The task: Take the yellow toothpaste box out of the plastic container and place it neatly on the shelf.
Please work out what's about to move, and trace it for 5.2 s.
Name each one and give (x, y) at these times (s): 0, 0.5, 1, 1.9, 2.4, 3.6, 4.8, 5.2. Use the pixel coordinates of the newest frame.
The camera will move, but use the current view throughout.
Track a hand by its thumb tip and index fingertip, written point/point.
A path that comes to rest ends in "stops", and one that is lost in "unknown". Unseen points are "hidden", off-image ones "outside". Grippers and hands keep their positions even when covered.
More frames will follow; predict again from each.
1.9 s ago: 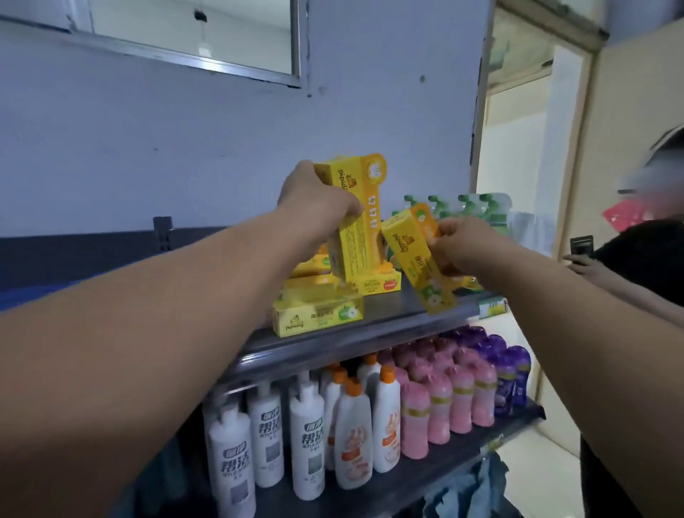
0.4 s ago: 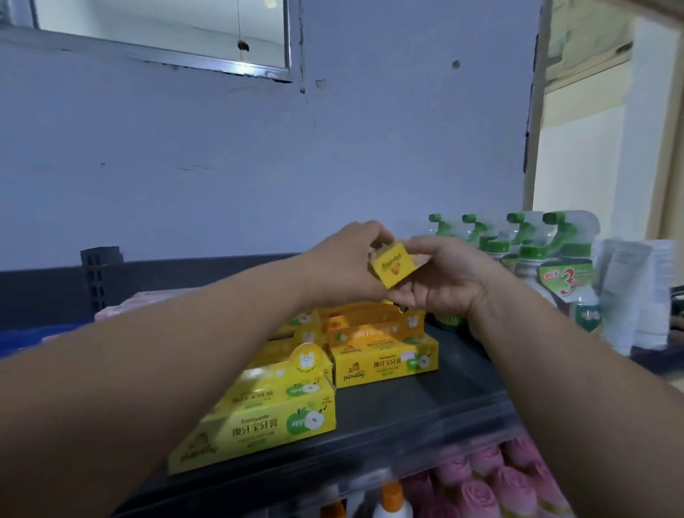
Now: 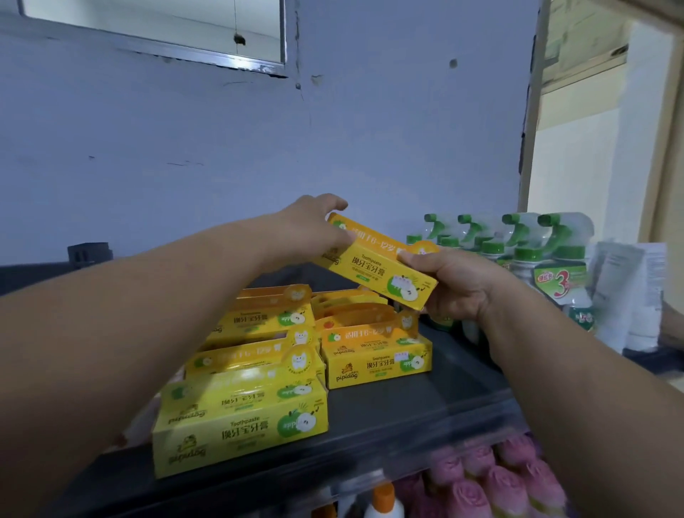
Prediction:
yellow apple toothpaste box: (376, 265) (344, 250) (311, 263) (248, 380) (268, 363) (264, 361) (276, 362) (276, 362)
yellow apple toothpaste box: (377, 355) (377, 355) (384, 330) (349, 285) (371, 289) (288, 253) (288, 240) (273, 250)
left hand: (355, 230)/(349, 202) (333, 234)/(314, 228) (293, 249)/(275, 242) (219, 399)/(199, 363) (224, 422)/(206, 340) (241, 352)/(222, 373) (202, 237)/(186, 242) (227, 243)/(222, 243)
right hand: (394, 259)/(386, 262) (408, 307)/(411, 315) (416, 296)/(419, 299) (407, 262)/(405, 259) (425, 263)/(420, 259) (332, 231)/(327, 225) (329, 219)/(323, 215) (315, 226)/(308, 224)

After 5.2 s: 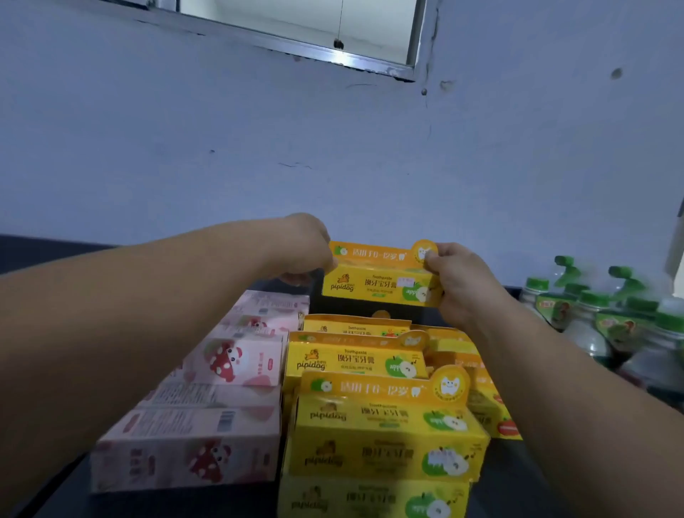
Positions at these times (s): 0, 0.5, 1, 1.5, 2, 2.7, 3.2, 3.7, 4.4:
yellow apple toothpaste box: (382, 276) (357, 293) (354, 295) (354, 305) (360, 303) stops
yellow apple toothpaste box: (356, 360) (356, 360) (356, 360) (356, 360) (356, 360) (356, 360) (355, 355) (376, 327) (356, 323)
right hand: (428, 253)/(419, 250) (399, 277)/(394, 280) (396, 269)/(395, 270) (396, 289)/(399, 296) (387, 329)/(385, 325) (391, 307)/(393, 304) (404, 348)/(405, 345) (410, 294)/(413, 299) (412, 307)/(417, 335)

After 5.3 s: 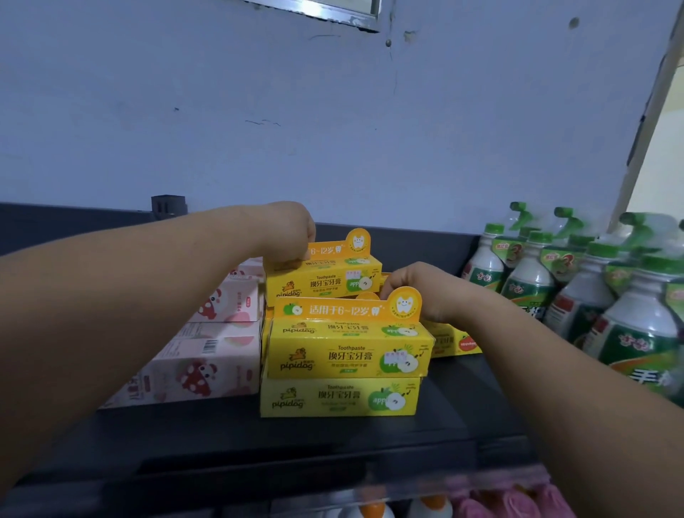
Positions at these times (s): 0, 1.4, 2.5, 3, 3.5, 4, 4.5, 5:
left hand: (308, 251)/(307, 254) (361, 218)/(342, 220) (300, 394)/(334, 273) (266, 395)/(328, 254) (411, 251)/(384, 238) (412, 233)/(384, 231) (399, 233)/(372, 231) (379, 236)/(355, 221)
right hand: (384, 315)/(378, 313) (393, 216)/(385, 255) (428, 242)/(396, 282) (442, 243)/(397, 293) (503, 247)/(486, 278) (472, 252)/(470, 289) (453, 240)/(444, 283) (422, 225)/(431, 234)

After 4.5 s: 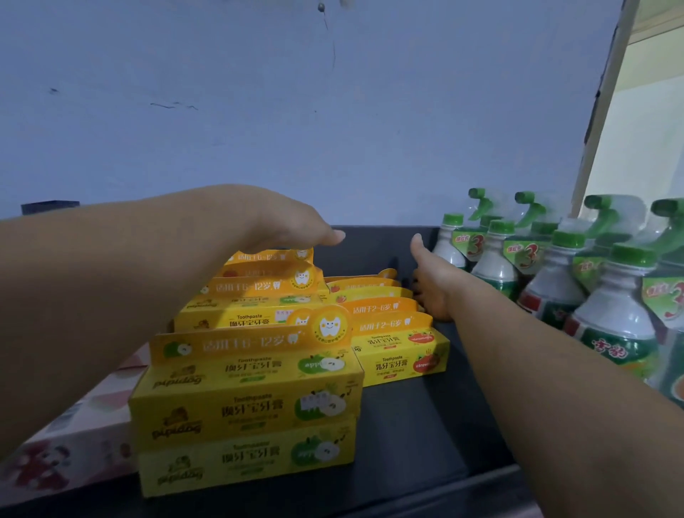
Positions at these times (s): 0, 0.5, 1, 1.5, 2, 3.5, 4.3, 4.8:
left hand: (341, 233)/(314, 232) (316, 239)/(292, 220) (135, 240)/(118, 138) outside outside/(78, 315) outside outside/(67, 325) outside/(9, 314)
right hand: (409, 236)/(405, 283) (370, 221)/(385, 230) (203, 214)/(238, 149) outside outside/(51, 298) (95, 183)/(174, 211) (131, 359)/(139, 305) (51, 318)/(69, 275)

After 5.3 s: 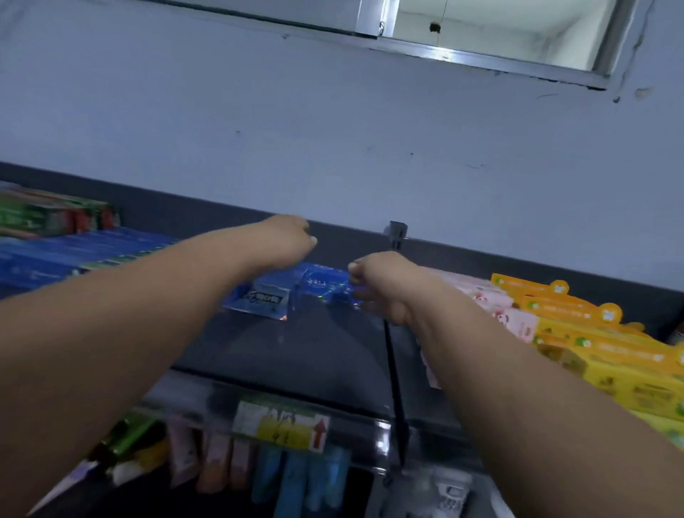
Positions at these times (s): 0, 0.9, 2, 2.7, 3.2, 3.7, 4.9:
left hand: (315, 239)/(306, 231) (217, 286)/(229, 260) (45, 284)/(58, 237) (14, 277)/(40, 260) (134, 289)/(155, 225) (218, 325)/(236, 241) outside
right hand: (352, 274)/(350, 274) (295, 237)/(297, 271) (121, 303)/(110, 298) (82, 279)/(101, 282) (188, 293)/(229, 267) (259, 339)/(304, 299) unknown

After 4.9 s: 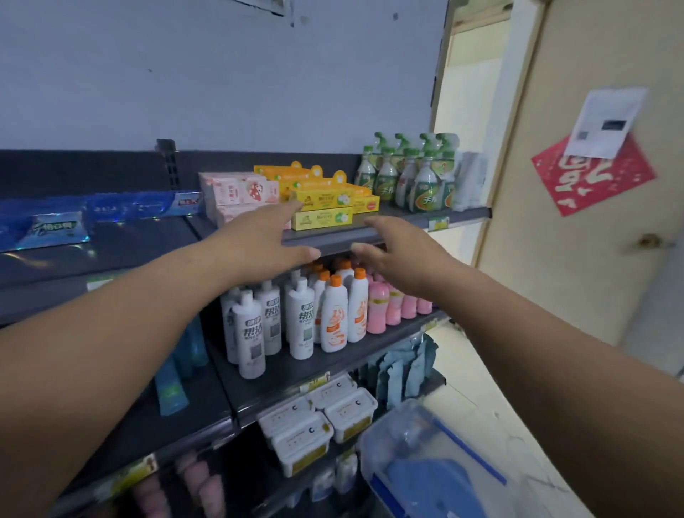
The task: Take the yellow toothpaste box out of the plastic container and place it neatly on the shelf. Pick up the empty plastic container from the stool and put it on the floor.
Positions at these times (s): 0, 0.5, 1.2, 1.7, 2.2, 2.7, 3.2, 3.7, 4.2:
clear plastic container with blue latches: (438, 470) (438, 470) (438, 470) (438, 470) (438, 470) (439, 480) (440, 485) (446, 481) (496, 469)
left hand: (320, 250)/(304, 196) (371, 312)/(356, 262) (452, 379)/(433, 349) (435, 405)/(423, 381) (413, 427)/(405, 411) (402, 436)/(388, 415) (396, 434)/(383, 418) (395, 424)/(384, 422) (438, 402)/(429, 399)
right hand: (352, 242)/(365, 213) (411, 314)/(423, 294) (478, 391)/(481, 380) (465, 436)/(471, 426) (457, 478)/(471, 475) outside/(502, 515) outside outside outside

